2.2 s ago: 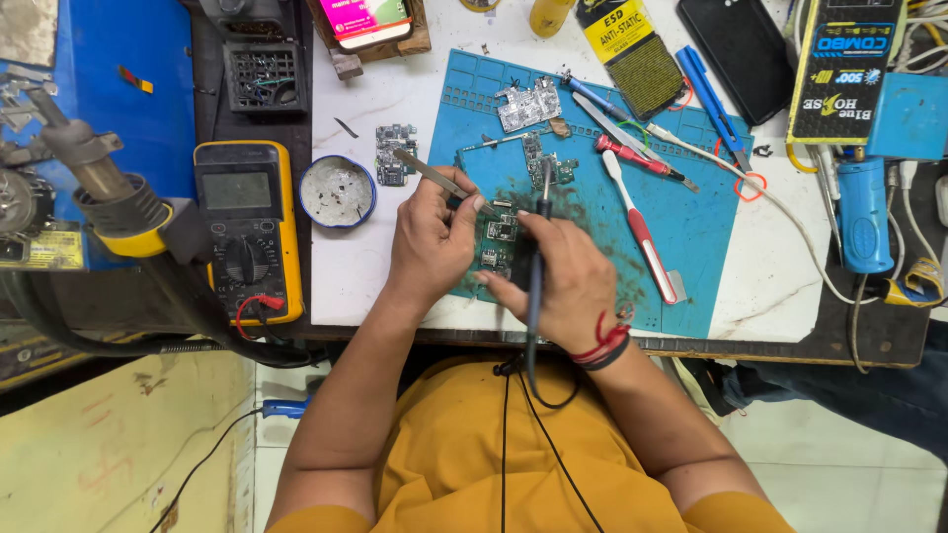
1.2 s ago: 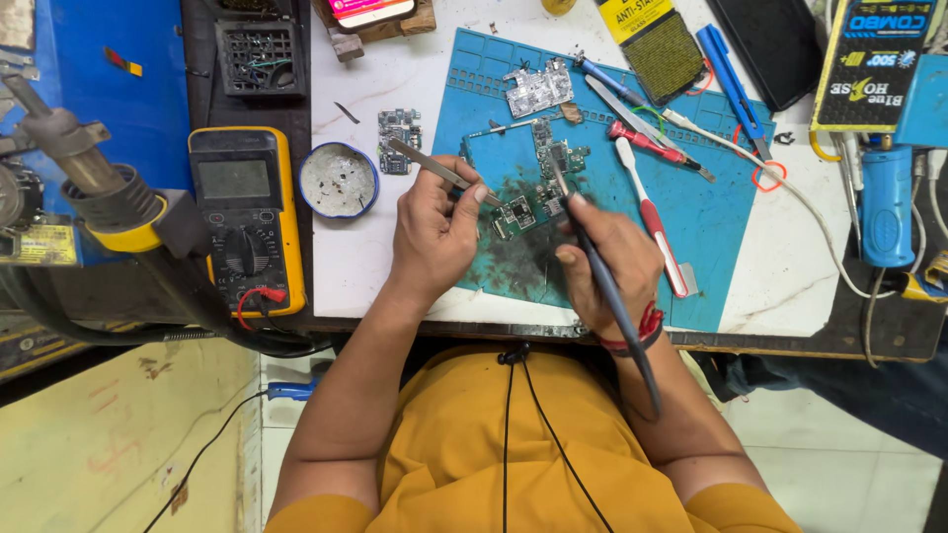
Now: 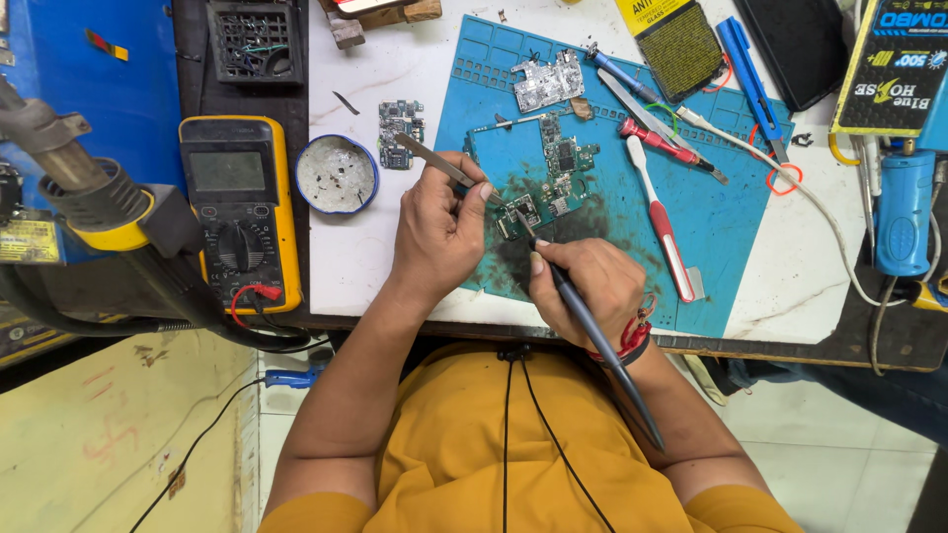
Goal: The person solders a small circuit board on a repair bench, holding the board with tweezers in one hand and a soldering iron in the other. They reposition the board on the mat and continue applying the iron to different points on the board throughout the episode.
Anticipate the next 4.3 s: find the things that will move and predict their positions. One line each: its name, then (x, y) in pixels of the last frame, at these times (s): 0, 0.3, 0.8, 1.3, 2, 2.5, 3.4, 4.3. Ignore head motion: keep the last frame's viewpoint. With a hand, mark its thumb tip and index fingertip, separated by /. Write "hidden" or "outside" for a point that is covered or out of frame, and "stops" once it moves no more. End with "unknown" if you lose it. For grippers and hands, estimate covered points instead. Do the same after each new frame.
right hand: (540, 258)/(547, 251) (547, 267)/(567, 252) (536, 258)/(553, 255) (534, 259)/(551, 253) stops

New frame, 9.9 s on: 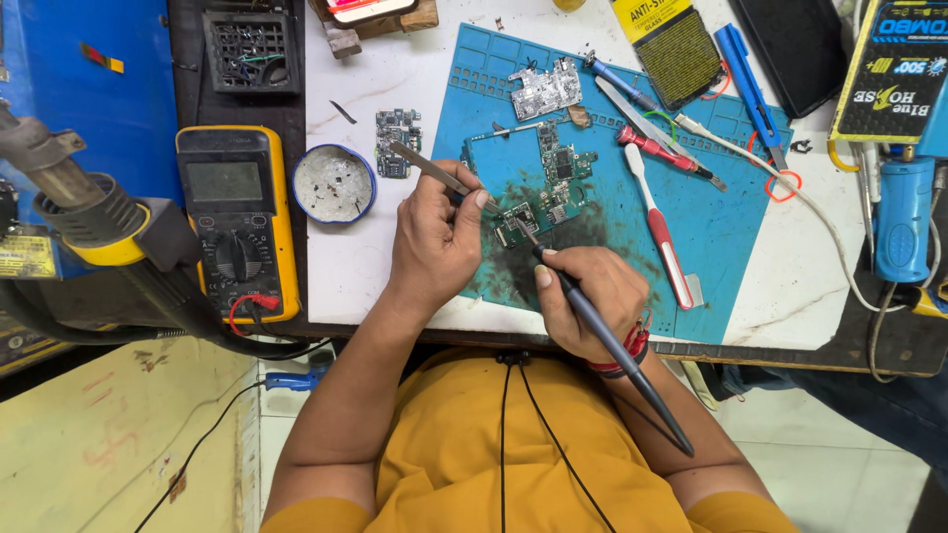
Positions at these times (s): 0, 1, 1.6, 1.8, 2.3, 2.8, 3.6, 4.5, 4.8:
metal tweezers: (437, 173) (296, 227) (283, 235) (283, 233) (283, 231) (410, 232) (442, 236) stops
dark-handled soldering iron: (584, 306) (582, 300) (582, 297) (582, 296) (581, 296) (609, 296) (593, 298) stops
left hand: (482, 191)/(471, 179) (335, 199)/(322, 192) (318, 205)/(305, 206) (320, 203)/(305, 202) (318, 202)/(305, 203) (453, 229)/(439, 220) (480, 226)/(470, 221) stops
right hand: (542, 263)/(553, 256) (537, 259)/(552, 246) (538, 258)/(552, 245) (537, 255)/(553, 244) (537, 257)/(552, 244) (562, 254)/(569, 249) (545, 260)/(555, 254) stops

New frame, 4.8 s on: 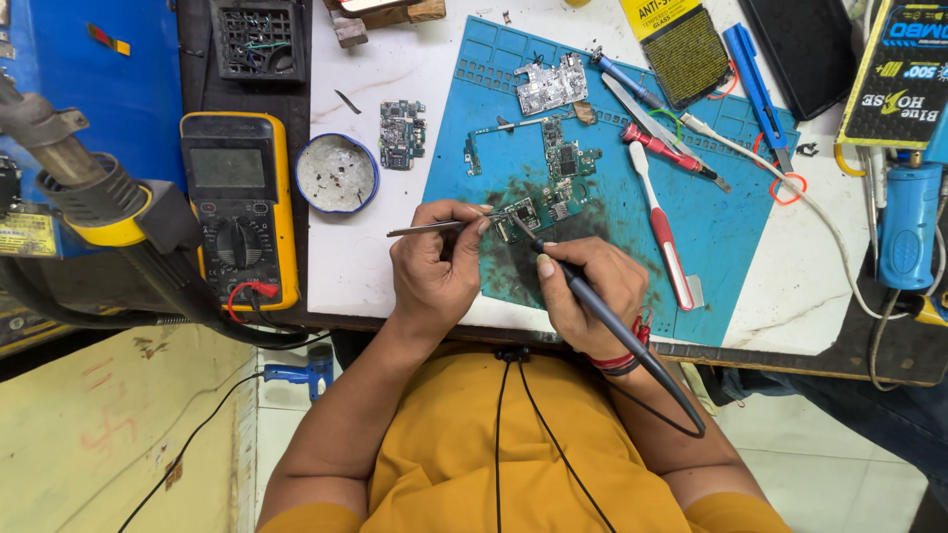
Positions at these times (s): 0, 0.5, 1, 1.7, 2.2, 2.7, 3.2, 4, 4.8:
metal tweezers: (441, 227) (440, 225) (441, 226) (440, 227) (440, 226) (454, 229) (453, 230) (448, 225) (465, 226)
dark-handled soldering iron: (588, 298) (587, 299) (587, 299) (589, 300) (601, 296) (603, 304) (603, 301) (569, 300) (557, 283)
small green circuit board: (538, 209) (538, 209) (538, 209) (538, 209) (538, 209) (538, 209) (538, 209) (538, 209) (521, 200)
left hand: (482, 219)/(468, 213) (480, 219)/(467, 213) (481, 220)/(468, 213) (480, 219)/(467, 213) (483, 220)/(468, 212) (491, 226)/(481, 220) (491, 226)/(481, 220) (488, 221)/(473, 213) (503, 229)/(491, 223)
right hand: (543, 254)/(554, 249) (543, 256)/(554, 250) (544, 258)/(555, 252) (546, 257)/(556, 254) (563, 256)/(575, 248) (556, 260)/(567, 259) (560, 258)/(572, 258) (541, 250)/(549, 232) (529, 251)/(544, 212)

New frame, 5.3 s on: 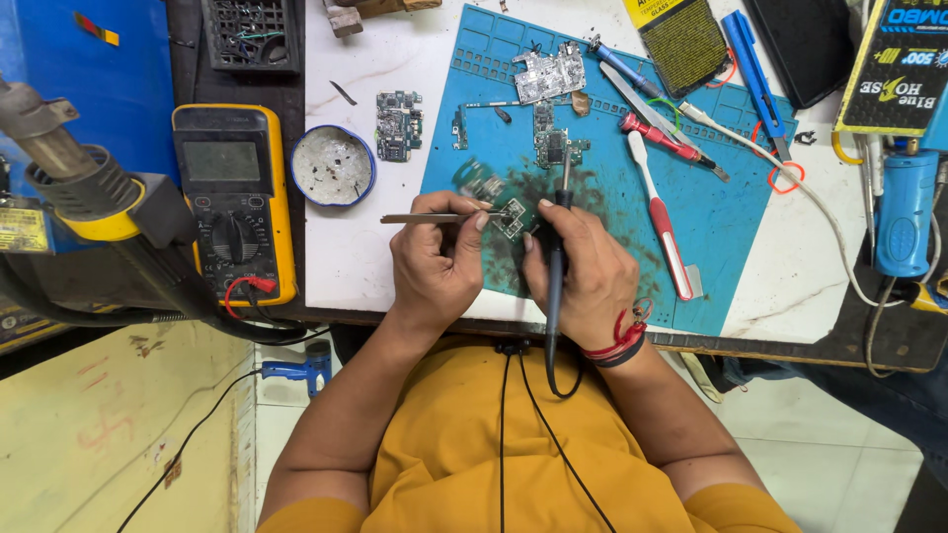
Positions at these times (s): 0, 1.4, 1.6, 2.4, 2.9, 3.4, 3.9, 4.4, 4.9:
dark-handled soldering iron: (555, 274) (588, 308) (585, 310) (589, 310) (579, 312) (575, 318) (567, 320) (587, 301) (607, 288)
right hand: (531, 240)/(548, 201) (544, 260)/(545, 253) (539, 268)/(542, 254) (546, 269)/(554, 258) (541, 272)/(545, 265) (541, 276)/(540, 265) (542, 279)/(532, 266) (549, 262)/(563, 250) (545, 263)/(568, 243)

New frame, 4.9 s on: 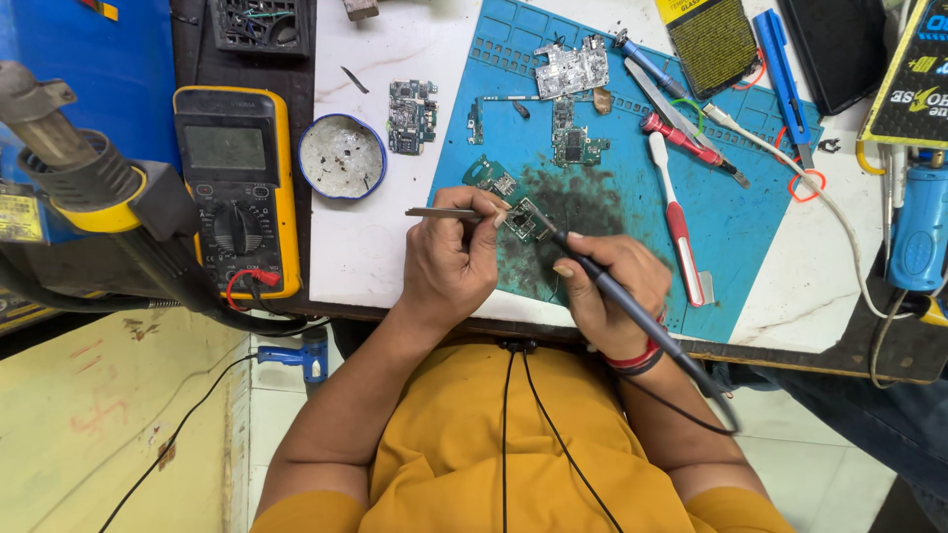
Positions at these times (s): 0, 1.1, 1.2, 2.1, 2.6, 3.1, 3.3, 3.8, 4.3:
dark-handled soldering iron: (616, 290) (609, 301) (610, 301) (605, 302) (604, 302) (601, 299) (572, 285) (595, 290) (598, 307)
right hand: (553, 261)/(578, 242) (543, 263)/(567, 251) (544, 262)/(568, 250) (541, 264)/(565, 252) (542, 263)/(565, 253) (551, 250)/(568, 231) (543, 243)/(553, 213) (559, 258)/(576, 238) (559, 267)/(567, 262)

